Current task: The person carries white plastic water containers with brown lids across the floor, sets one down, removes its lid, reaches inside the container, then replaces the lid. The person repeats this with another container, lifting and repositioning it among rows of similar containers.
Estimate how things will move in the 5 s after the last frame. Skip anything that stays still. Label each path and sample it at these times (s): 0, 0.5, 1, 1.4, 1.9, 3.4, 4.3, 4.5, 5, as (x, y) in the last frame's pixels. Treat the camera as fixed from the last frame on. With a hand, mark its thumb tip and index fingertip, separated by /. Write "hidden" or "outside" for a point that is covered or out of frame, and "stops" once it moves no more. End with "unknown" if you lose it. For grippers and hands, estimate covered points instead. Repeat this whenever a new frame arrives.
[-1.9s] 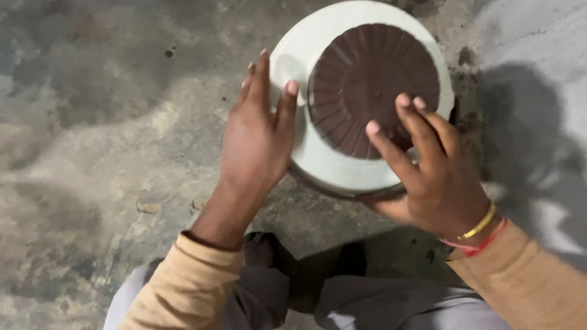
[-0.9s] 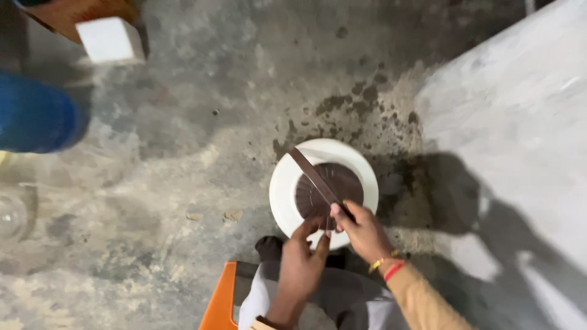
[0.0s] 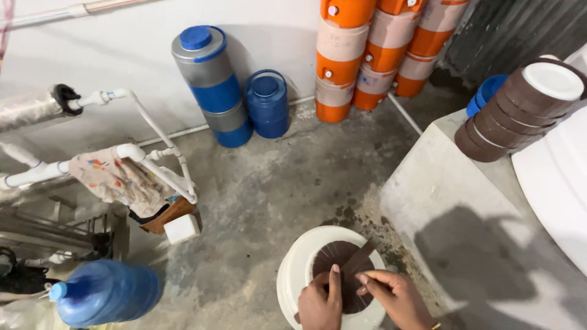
white water container with brown lid: (332, 278) (334, 215) (336, 147) (309, 110) (289, 95) (293, 85) (318, 80) (322, 82) (323, 90)
left hand: (335, 266)/(335, 276) (340, 226)/(332, 239) (347, 167)/(340, 175) (304, 115)/(300, 114) (291, 111)/(298, 119) (286, 106)/(291, 113) (296, 119)/(300, 125) (297, 116)/(300, 122) (305, 121)/(307, 126)
right hand: (361, 278)/(356, 273) (355, 235)/(352, 217) (353, 185)/(349, 180) (325, 148)/(323, 143) (300, 125)/(302, 123) (298, 100)/(305, 105) (320, 90)/(321, 92) (326, 90)/(328, 92) (327, 94)/(329, 95)

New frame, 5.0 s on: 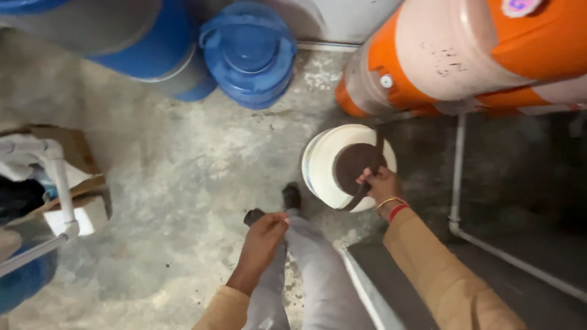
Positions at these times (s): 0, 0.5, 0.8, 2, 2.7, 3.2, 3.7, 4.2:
white water container with brown lid: (349, 168) (348, 144) (350, 143) (327, 301) hidden hidden hidden hidden
left hand: (285, 221)/(288, 217) (277, 235)/(279, 233) (294, 227)/(291, 224) outside outside outside outside outside
right hand: (358, 159)/(359, 162) (355, 148)/(359, 145) (349, 142)/(362, 118) outside outside outside outside outside

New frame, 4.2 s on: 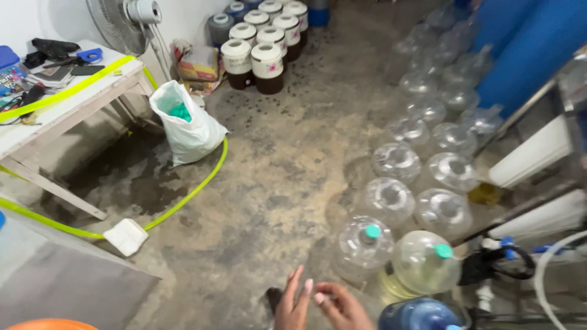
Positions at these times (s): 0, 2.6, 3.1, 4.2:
left hand: (315, 274)/(304, 254) (260, 49)/(255, 48) (258, 35)/(252, 35) (261, 28)/(255, 31)
right hand: (308, 288)/(306, 274) (312, 38)/(310, 41) (266, 32)/(270, 37) (268, 35)/(275, 37)

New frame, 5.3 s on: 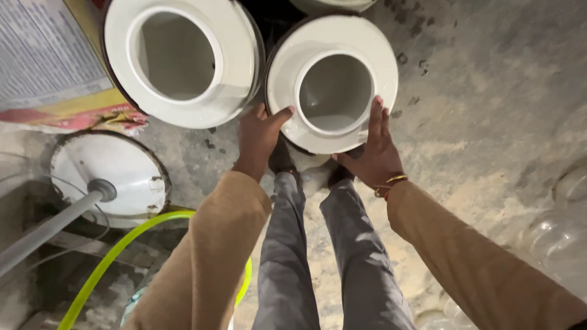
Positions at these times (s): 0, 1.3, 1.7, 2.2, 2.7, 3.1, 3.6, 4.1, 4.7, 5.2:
open white water container with brown handle: (332, 84) (340, 97) (347, 106) (342, 109) (376, 145) (467, 208) outside (490, 83) outside outside
left hand: (314, 77)/(299, 74) (371, 152)/(367, 134) (336, 144)/(342, 121) (337, 145)/(316, 121) (337, 221)/(325, 199) (372, 247)/(368, 228) (454, 301)/(490, 256) (328, 245)/(395, 202) (494, 96)/(396, 80) outside
right hand: (318, 150)/(377, 71) (359, 128)/(373, 103) (327, 165)/(341, 160) (315, 138)/(330, 151) (397, 158)/(385, 189) (561, 285)/(512, 293) unknown

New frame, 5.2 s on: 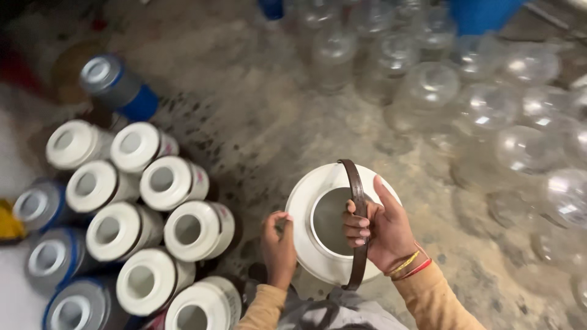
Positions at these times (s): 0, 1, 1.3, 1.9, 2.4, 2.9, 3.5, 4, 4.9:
open white water container with brown handle: (341, 223) outside outside outside outside outside outside hidden hidden
left hand: (291, 215)/(287, 211) outside outside outside outside outside outside outside outside
right hand: (379, 179)/(356, 212) outside outside outside outside unknown

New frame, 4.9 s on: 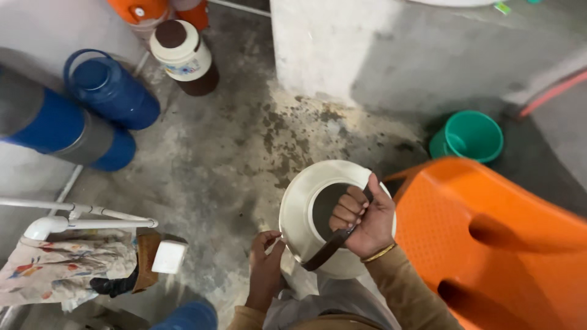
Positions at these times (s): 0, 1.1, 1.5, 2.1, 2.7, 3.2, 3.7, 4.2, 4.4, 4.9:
open white water container with brown handle: (336, 218) (308, 112) (302, 116) (306, 134) (287, 143) (279, 143) stops
left hand: (282, 237)/(277, 229) (320, 103)/(320, 117) (317, 88)/(317, 103) (314, 120)/(311, 129) (289, 142)/(291, 143) (282, 147)/(277, 141) (296, 144)/(272, 136) (308, 78)/(278, 77) (309, 51)/(270, 56) outside
right hand: (374, 175)/(369, 209) (316, 50)/(322, 68) (316, 65)/(312, 71) (300, 95)/(303, 101) (282, 117)/(282, 124) (272, 121)/(274, 129) (288, 121)/(296, 131) (300, 59)/(291, 76) (306, 22)/(293, 40) outside

